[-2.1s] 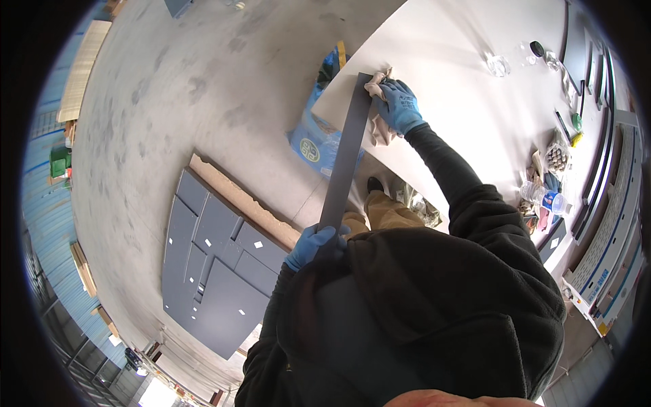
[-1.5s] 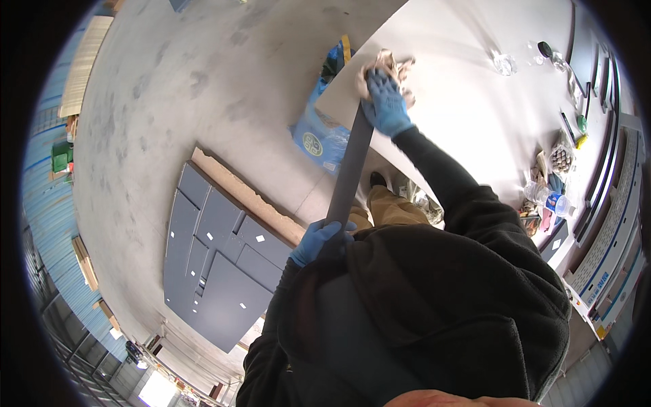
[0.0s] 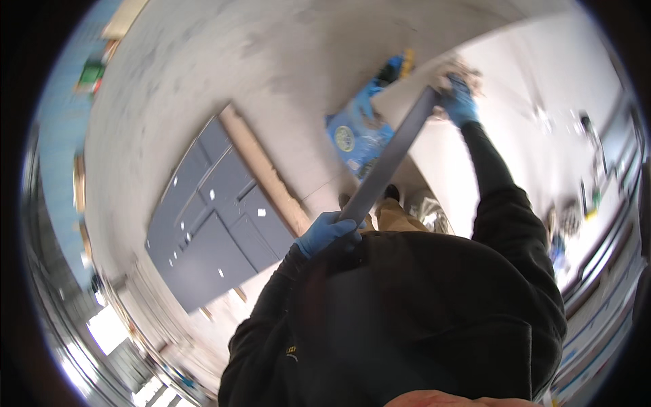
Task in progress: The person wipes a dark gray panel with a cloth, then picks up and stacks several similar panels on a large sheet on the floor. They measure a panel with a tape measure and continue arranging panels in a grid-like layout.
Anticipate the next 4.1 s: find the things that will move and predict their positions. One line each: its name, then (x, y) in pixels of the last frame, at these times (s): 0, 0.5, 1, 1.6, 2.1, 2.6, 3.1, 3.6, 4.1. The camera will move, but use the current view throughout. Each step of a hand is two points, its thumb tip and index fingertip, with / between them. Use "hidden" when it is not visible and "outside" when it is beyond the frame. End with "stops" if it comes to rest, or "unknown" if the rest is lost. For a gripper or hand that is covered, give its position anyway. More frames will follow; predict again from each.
narrow dark gray panel strip: (374, 183) (251, 182) (182, 195) (180, 201) (207, 202) (208, 211) (211, 206) (203, 219) (200, 224)
beige wiping cloth: (455, 81) (408, 86) hidden hidden hidden hidden hidden hidden hidden
left hand: (352, 221)/(359, 223) (241, 202)/(231, 184) (189, 192)/(183, 178) (186, 206)/(172, 209) (245, 201)/(239, 212) stops
right hand: (441, 93)/(447, 77) (351, 54)/(352, 35) (239, 144)/(223, 129) (212, 149)/(202, 145) (232, 176)/(225, 169) (228, 192)/(222, 187) (233, 179)/(227, 184) (219, 197)/(215, 202) (215, 203)/(211, 209)

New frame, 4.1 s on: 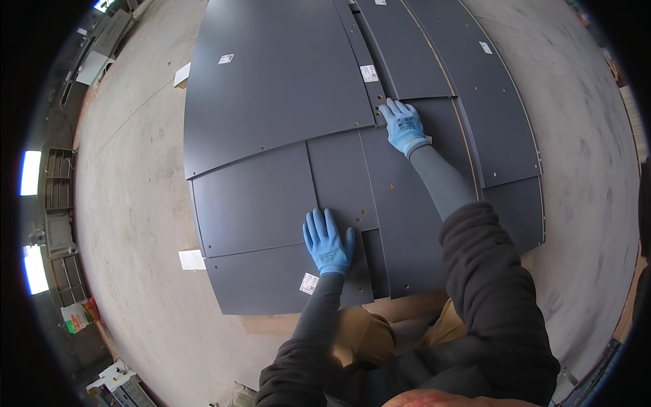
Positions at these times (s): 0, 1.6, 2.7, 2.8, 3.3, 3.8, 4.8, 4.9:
right hand: (392, 125)/(383, 107) (389, 124)/(383, 107) (464, 322)/(469, 305) (462, 324)/(468, 307) (464, 380)/(471, 368) (444, 404)/(448, 399) outside outside

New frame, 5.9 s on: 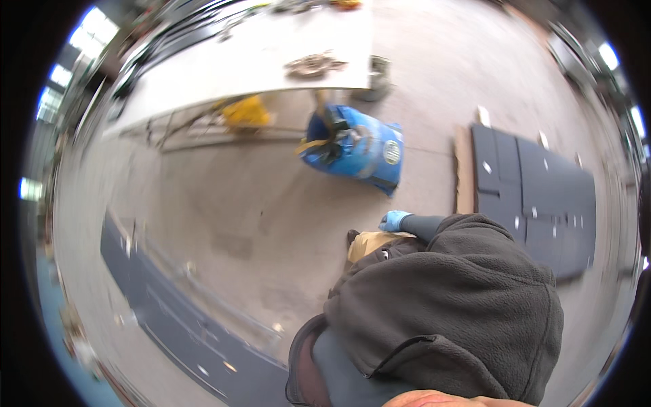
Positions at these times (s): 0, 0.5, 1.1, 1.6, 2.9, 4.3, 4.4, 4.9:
left hand: (313, 307)/(313, 306) (303, 234)/(304, 229) (222, 273)/(225, 279) (231, 238)/(233, 242) (160, 211)/(165, 214) (177, 195)/(181, 192) (169, 203)/(171, 201) (152, 216)/(153, 213)
right hand: (381, 226)/(383, 225) (395, 243)/(398, 245) (333, 262)/(340, 265) (295, 202)/(304, 203) (197, 149)/(203, 148) (139, 224)/(140, 221) (137, 222)/(138, 220) (124, 221)/(127, 219)

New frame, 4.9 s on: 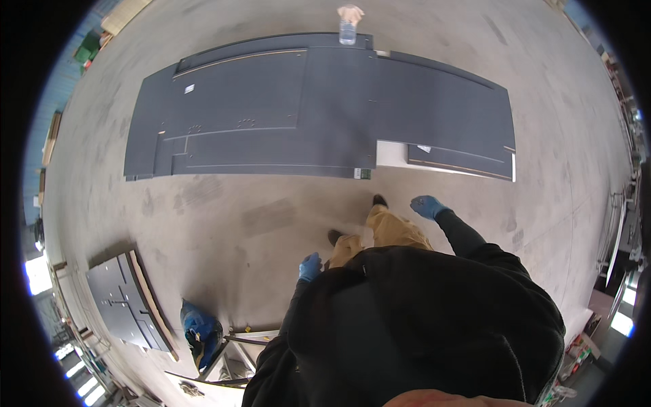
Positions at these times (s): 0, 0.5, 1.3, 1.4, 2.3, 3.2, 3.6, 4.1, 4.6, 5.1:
wide dark gray rectangular panel: (442, 107) (442, 107) (436, 108) (436, 113) (440, 127) (401, 160) (314, 247) (252, 345) (280, 384) (296, 391)
left hand: (318, 252)/(320, 255) (376, 195)/(380, 198) (382, 145)/(384, 151) (381, 151)/(383, 157) (410, 135)/(415, 138) (372, 218)/(377, 210) (327, 335)/(327, 321) (324, 382)/(314, 366) (353, 379)/(344, 366) (357, 369)/(349, 357)
right hand: (412, 204)/(413, 206) (450, 128)/(450, 129) (439, 82)/(446, 79) (442, 88)/(448, 85) (445, 108)/(453, 112) (420, 89)/(431, 91) (269, 139)/(285, 124) (187, 345)/(181, 322) outside outside

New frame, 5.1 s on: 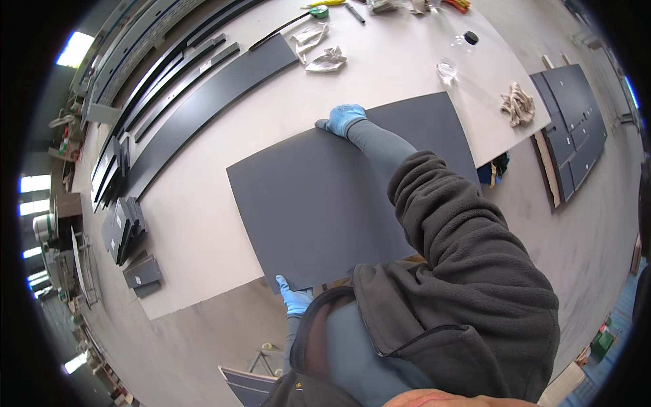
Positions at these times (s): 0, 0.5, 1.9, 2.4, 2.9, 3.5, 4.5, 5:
wide dark gray rectangular panel: (346, 188) (341, 178) (362, 159) stops
green tape measure: (318, 12) (318, 12) (323, 17) (410, 144) (394, 181) (405, 212) (442, 262) (436, 266)
left hand: (276, 277)/(292, 270) (285, 263)/(298, 260) (321, 130)/(293, 121) (317, 127)/(289, 119) (353, 106)/(340, 82) (360, 111)/(354, 87) (361, 113)/(359, 90) (361, 112)/(359, 91)
right hand: (318, 123)/(338, 121) (303, 108)/(316, 106) (320, 21)/(329, 10) (417, 136)/(402, 141) (385, 170)/(381, 183) (398, 202)/(397, 214) (435, 251)/(431, 263) (431, 254)/(427, 262)

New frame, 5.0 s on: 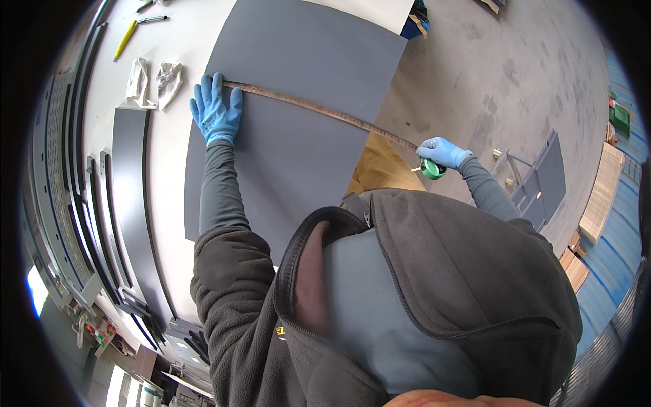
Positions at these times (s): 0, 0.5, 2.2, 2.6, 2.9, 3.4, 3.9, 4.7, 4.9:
green tape measure: (431, 168) (429, 167) outside outside outside outside outside outside outside
left hand: (239, 89)/(218, 74) (237, 91)/(217, 74) outside outside outside outside outside outside outside
right hand: (418, 152)/(420, 159) (416, 150)/(419, 157) outside outside outside outside outside outside outside

